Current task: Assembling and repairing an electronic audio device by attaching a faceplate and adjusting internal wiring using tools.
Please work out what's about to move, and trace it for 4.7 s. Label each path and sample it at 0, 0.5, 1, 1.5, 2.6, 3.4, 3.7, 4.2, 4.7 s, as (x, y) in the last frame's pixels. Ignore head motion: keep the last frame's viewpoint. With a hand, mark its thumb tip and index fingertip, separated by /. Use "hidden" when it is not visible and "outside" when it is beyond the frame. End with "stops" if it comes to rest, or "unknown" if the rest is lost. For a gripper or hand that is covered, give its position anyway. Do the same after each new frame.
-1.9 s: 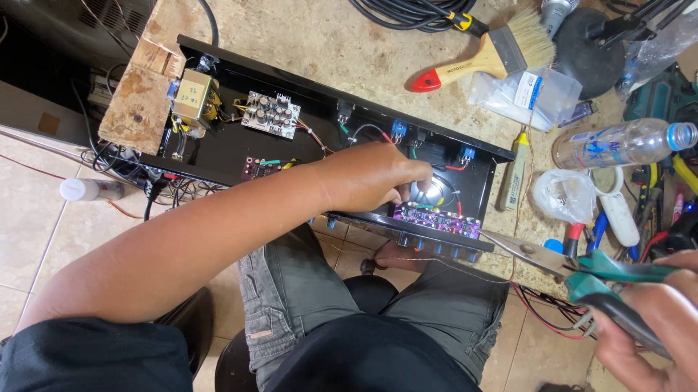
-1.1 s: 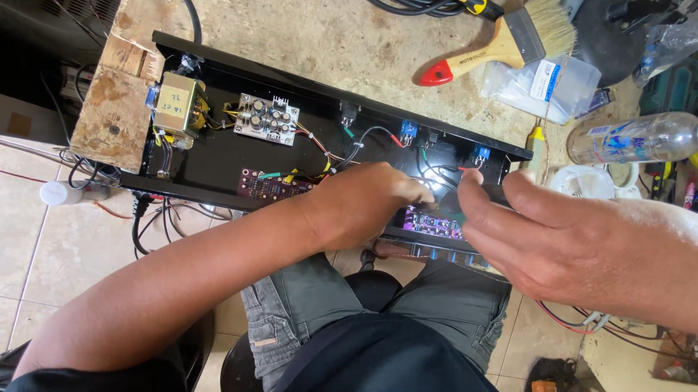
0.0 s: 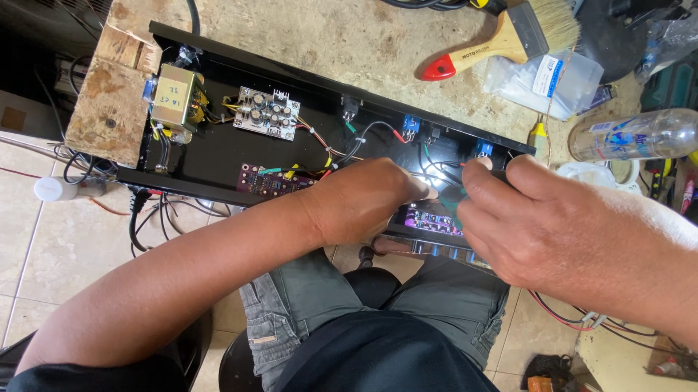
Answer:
needle-nose pliers with green and black handles: (455, 201) (452, 207) (489, 202) (498, 212) (463, 190) (468, 200) (459, 210) stops
left hand: (380, 203)/(402, 216) (382, 241)/(409, 217) (386, 236)/(422, 204) (375, 178)/(409, 171) (381, 178)/(401, 177) (387, 178)/(411, 185) (400, 206)/(432, 172) (392, 206)/(419, 184) (389, 209)/(414, 189)
right hand: (472, 227)/(499, 214) (458, 229)/(500, 236) (496, 222)/(553, 236) (505, 247)/(553, 239) (469, 206)/(504, 212) (503, 211)/(521, 231) (499, 220)/(507, 235) (486, 230)/(497, 230) (493, 220)/(508, 237)

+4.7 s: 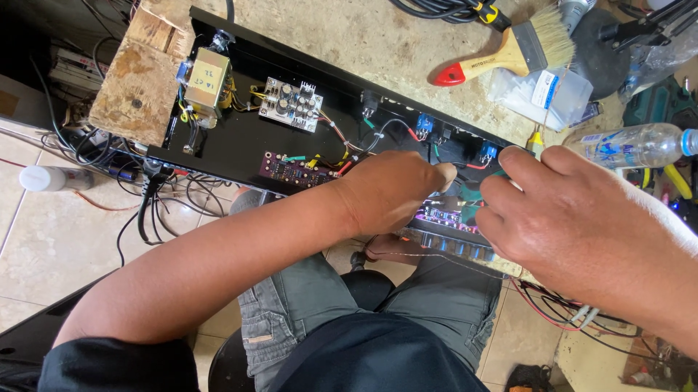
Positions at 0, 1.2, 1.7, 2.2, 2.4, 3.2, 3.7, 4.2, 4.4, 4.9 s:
needle-nose pliers with green and black handles: (471, 204) (504, 201) (602, 290) (594, 315) (598, 319) (517, 216) (480, 208) (480, 210) (482, 214) (477, 207)
left hand: (404, 203)/(429, 185) (394, 211)/(437, 194) (402, 199)/(451, 205) (423, 202)/(462, 189) (427, 203)/(462, 182) (426, 232)/(476, 187) (351, 268)/(350, 264) (325, 249)/(334, 243) (325, 249)/(332, 243) (330, 244)/(334, 233)
right hand: (507, 213)/(521, 229) (512, 225)/(548, 221) (613, 318)/(653, 334) (605, 337)/(611, 340) (608, 340)/(617, 344) (545, 235)/(578, 235) (508, 245)/(515, 204) (512, 251)/(517, 207) (540, 258)/(504, 223) (504, 237)/(511, 214)

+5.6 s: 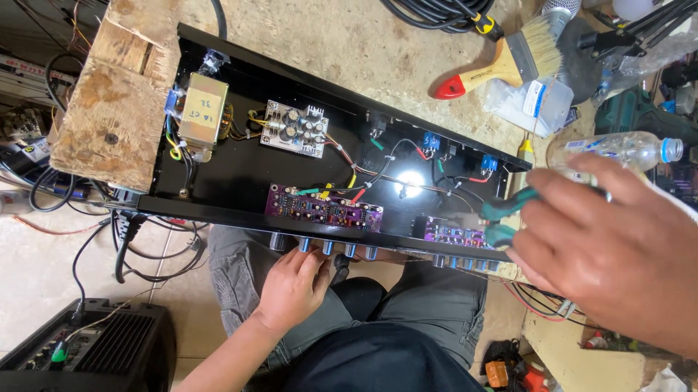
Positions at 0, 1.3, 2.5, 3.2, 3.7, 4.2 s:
needle-nose pliers with green and black handles: (496, 223) (500, 224) (493, 232) (488, 211) (489, 227) (490, 222)
left hand: (329, 263)/(318, 264) (328, 262)/(324, 247) (327, 261)/(322, 249) (330, 262)/(323, 252) (329, 261)/(321, 251) (358, 287)/(359, 294)
right hand: (518, 247)/(541, 236) (484, 216)/(548, 253) (522, 272)/(531, 232) (515, 241)/(533, 218) (545, 272)/(520, 230) (500, 255)/(538, 242)

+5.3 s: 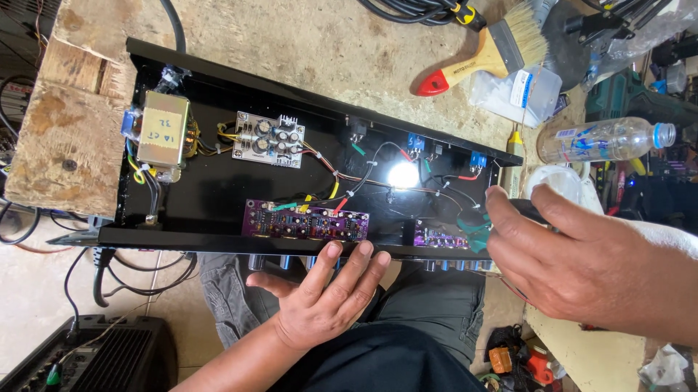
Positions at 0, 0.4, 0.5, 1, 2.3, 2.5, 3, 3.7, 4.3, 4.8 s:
left hand: (378, 275)/(386, 257) (381, 271)/(387, 255) (384, 268)/(386, 255) (388, 264)/(388, 255) (384, 266)/(387, 254) (385, 269)/(387, 255) (376, 273)/(385, 255) (376, 279)/(386, 256) (386, 266)/(388, 254) (387, 264)/(388, 254)
right hand: (514, 280)/(503, 238) (498, 267)/(519, 245) (495, 267)/(525, 246) (498, 266)/(536, 249) (481, 253)/(529, 251) (517, 254)/(543, 233) (523, 276)/(506, 241) (494, 266)/(531, 252) (496, 269)/(538, 247) (490, 269)/(538, 259)

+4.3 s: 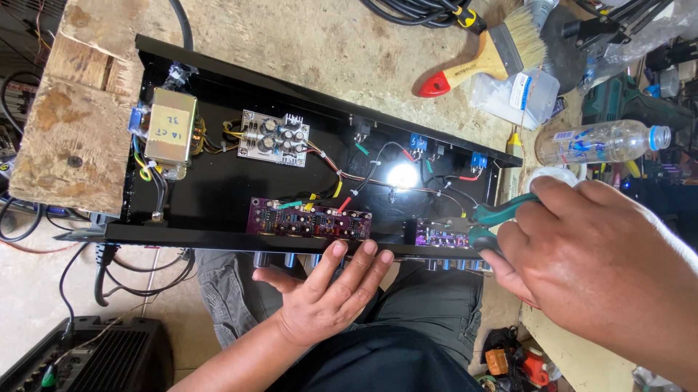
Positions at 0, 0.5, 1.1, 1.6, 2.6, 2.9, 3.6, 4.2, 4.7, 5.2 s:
right hand: (496, 268)/(537, 246) (491, 269)/(538, 258) (496, 239)/(536, 272) (499, 278)/(542, 264) (500, 264)/(544, 252) (497, 275)/(547, 266) (483, 253)/(542, 275) (493, 270)/(544, 267) (481, 252)/(541, 274) (493, 277)/(535, 259)

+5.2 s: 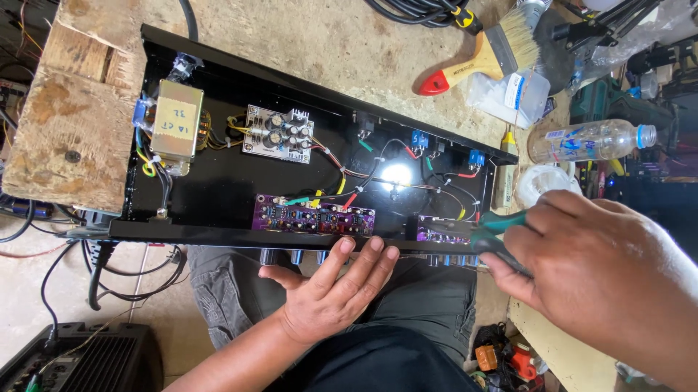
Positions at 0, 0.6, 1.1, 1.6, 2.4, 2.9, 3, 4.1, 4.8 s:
needle-nose pliers with green and black handles: (485, 231) (485, 228) (481, 232) (481, 230) (480, 229) (471, 238) (475, 230) (480, 229) (521, 222)
left hand: (391, 262)/(396, 249) (390, 262)/(396, 249) (389, 264)/(395, 249) (390, 262)/(395, 248) (389, 258)/(395, 248) (387, 265)/(393, 250) (387, 263)/(394, 250) (388, 261)/(394, 248) (399, 274)/(403, 251)
right hand: (490, 272)/(530, 254) (490, 266)/(542, 262) (487, 272)/(533, 264) (491, 267)/(531, 251) (491, 269)/(537, 260) (480, 274)/(519, 263) (486, 267)/(531, 258) (490, 274)/(523, 260) (538, 267)/(582, 258)

